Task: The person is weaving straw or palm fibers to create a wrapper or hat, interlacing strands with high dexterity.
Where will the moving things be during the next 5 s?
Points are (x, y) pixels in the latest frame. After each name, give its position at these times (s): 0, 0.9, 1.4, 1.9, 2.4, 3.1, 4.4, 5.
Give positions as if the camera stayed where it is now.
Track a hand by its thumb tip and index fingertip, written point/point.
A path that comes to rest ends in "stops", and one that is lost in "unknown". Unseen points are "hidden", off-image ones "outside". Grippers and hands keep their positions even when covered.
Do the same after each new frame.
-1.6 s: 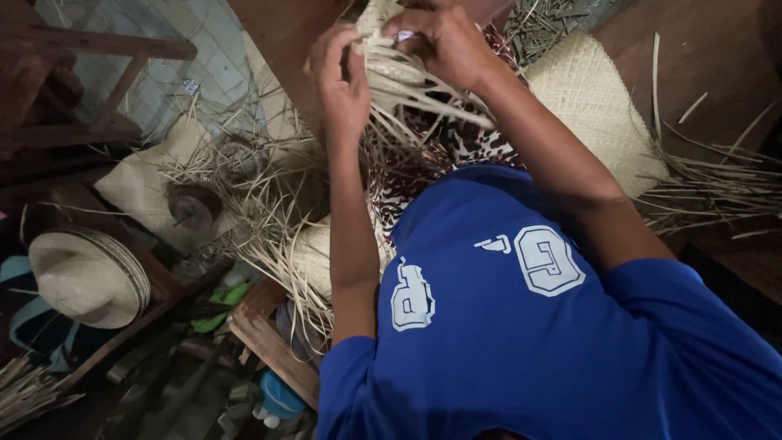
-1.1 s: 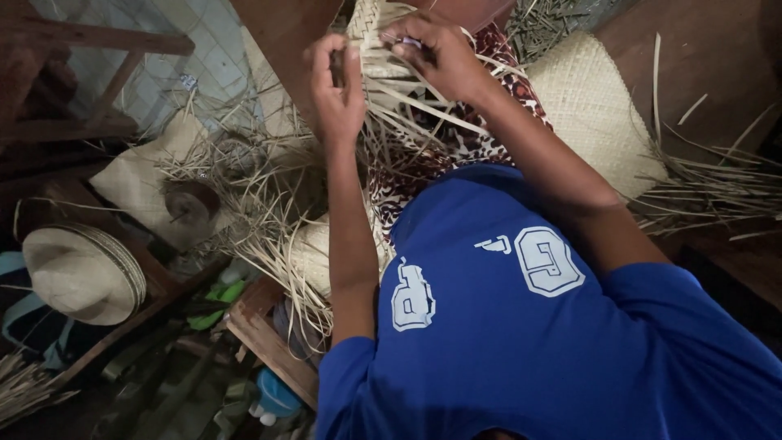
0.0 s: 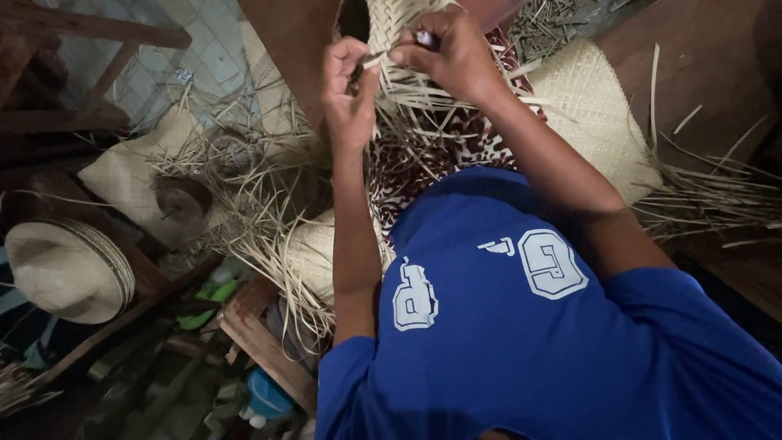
partly woven straw piece: (393, 51) (395, 54) (407, 50) (408, 50) (411, 53) (420, 62) stops
small tool with pale purple handle: (424, 38) (441, 39) hidden hidden hidden (441, 43) hidden hidden
left hand: (379, 69)/(364, 46) (384, 73)/(361, 55) (390, 74)/(369, 32) (394, 38)/(392, 26) (397, 32)/(402, 31) (412, 38)/(416, 29) stops
right hand: (393, 54)/(404, 52) (426, 40)/(436, 37) (447, 17)/(446, 12) (422, 43)/(422, 42) (425, 45)/(418, 41) (432, 55)/(425, 31) (450, 50)/(448, 50) (440, 56)/(440, 48)

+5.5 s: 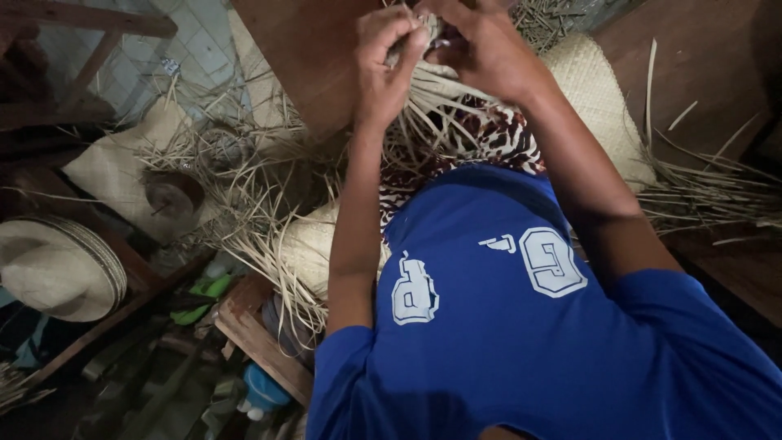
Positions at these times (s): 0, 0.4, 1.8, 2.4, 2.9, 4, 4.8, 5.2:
partly woven straw piece: (425, 64) (415, 63) (411, 62) (408, 60) (403, 55) (399, 50) stops
small tool with pale purple handle: (440, 43) hidden hidden hidden (417, 26) stops
left hand: (424, 37)/(426, 25) (342, 14)/outside (388, 27)/(403, 8) (373, 46)/(383, 45) (380, 29)/(379, 15) (373, 26)/(364, 11) (372, 26)/(361, 14) (377, 28)/(369, 12)
right hand: (438, 51)/(422, 4) (438, 56)/(421, 23) (432, 43)/outside (426, 38)/(407, 0) (427, 39)/(422, 18) (423, 31)/(414, 20) (427, 33)/(410, 16) (428, 39)/(408, 14)

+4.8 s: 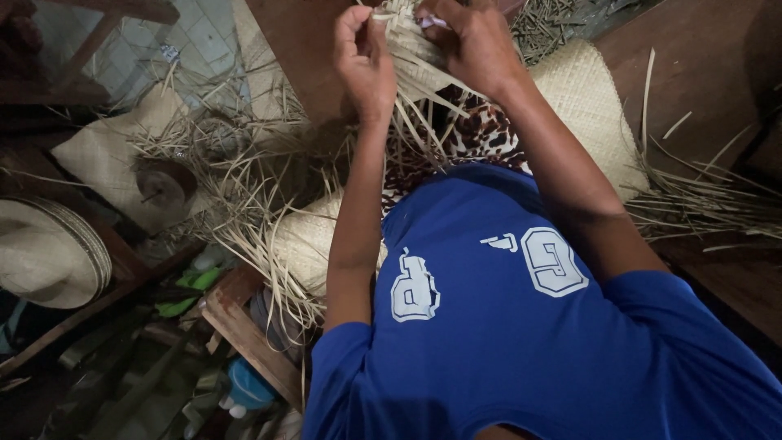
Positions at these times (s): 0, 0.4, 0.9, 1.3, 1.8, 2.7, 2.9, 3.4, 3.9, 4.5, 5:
partly woven straw piece: (408, 46) (408, 46) (411, 52) (421, 59) (427, 65) (432, 58) stops
small tool with pale purple handle: (431, 21) (434, 23) (429, 24) (461, 36) (457, 55) (477, 40) (482, 29) hidden hidden hidden hidden
left hand: (383, 23)/(373, 10) (388, 25)/(382, 9) (398, 28)/(396, 18) (400, 49)/(399, 35) (419, 69)/(422, 61) (417, 61)/(399, 25) (414, 78)/(408, 31) (422, 42)/(423, 32) (427, 37)/(427, 28) stops
right hand: (438, 32)/(422, 15) (438, 39)/(421, 13) (446, 48)/(426, 17) (441, 48)/(448, 49) (432, 60)/(432, 64) (463, 43)/(461, 43) (464, 35)/(463, 37) (479, 47)/(461, 16) (452, 64)/(441, 55) (448, 67)/(443, 53) (454, 59)/(448, 50)

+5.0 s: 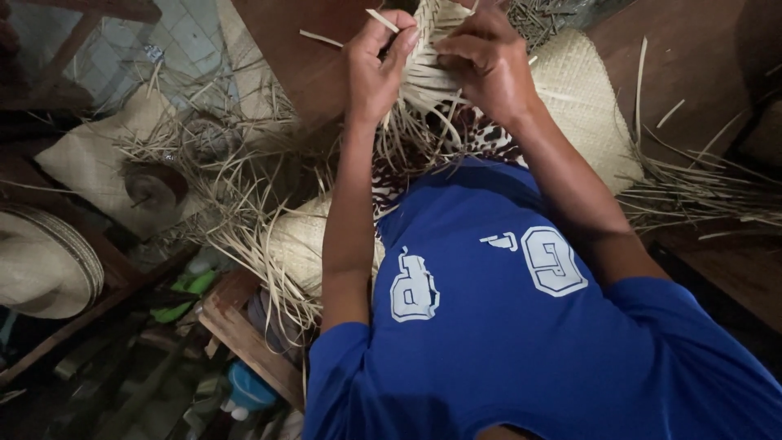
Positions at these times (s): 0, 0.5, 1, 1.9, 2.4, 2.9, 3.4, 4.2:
left hand: (418, 36)/(417, 24) (418, 38)/(416, 23) (421, 36)/(419, 24) (423, 48)/(424, 37) (418, 36)/(416, 25) (424, 45)/(421, 29) (427, 50)/(427, 35) (386, 57)/(422, 25)
right hand: (444, 56)/(437, 47) (442, 60)/(435, 51) (443, 62)/(437, 48) (439, 69)/(438, 56) (450, 63)/(444, 50) (443, 69)/(442, 55) (434, 66)/(442, 49) (440, 51)/(427, 2)

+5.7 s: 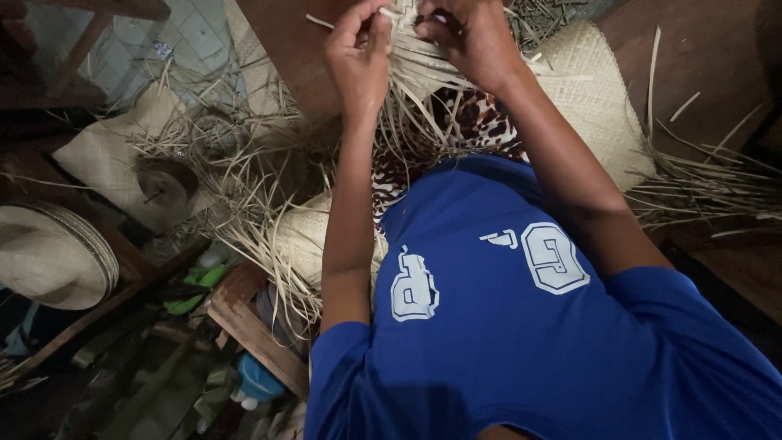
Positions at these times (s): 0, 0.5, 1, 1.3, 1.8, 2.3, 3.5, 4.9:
small tool with pale purple handle: (439, 18) (436, 17) (435, 17) (435, 17) (451, 28) (457, 43) (463, 31) (436, 15)
left hand: (390, 20)/(384, 1) (386, 23)/(377, 5) (391, 25)/(386, 14) (389, 28)/(383, 15) (392, 33)/(385, 18) (402, 47)/(395, 30) (403, 55)/(389, 31) (389, 34)/(386, 18)
right hand: (418, 25)/(422, 15) (421, 27)/(419, 15) (418, 27)/(418, 20) (425, 25)/(416, 22) (440, 39)/(422, 19) (440, 48)/(439, 38) (432, 41)/(436, 36) (423, 28)/(414, 16)

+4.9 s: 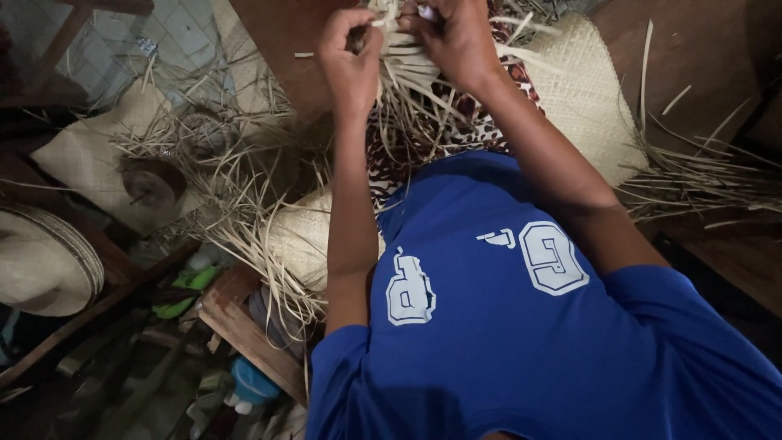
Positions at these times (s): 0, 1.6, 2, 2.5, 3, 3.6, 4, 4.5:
partly woven straw piece: (401, 37) (409, 33) (411, 13) outside outside outside outside outside
small tool with pale purple handle: (426, 12) (469, 17) (603, 37) (487, 53) (519, 104) (508, 69) (510, 69) (430, 9)
left hand: (379, 31)/(375, 15) (395, 63)/(362, 22) (385, 61)/(342, 26) (394, 46)/(382, 20) (384, 46)/(377, 31) (382, 88)/(362, 120) (400, 73)/(396, 71) (389, 37)/(376, 44)
right hand: (414, 25)/(404, 13) (415, 16)/(425, 1) (511, 12)/(527, 4) (439, 47)/(451, 8) (460, 81)/(454, 65) (425, 66)/(432, 63) (439, 45)/(441, 52) outside/(400, 5)

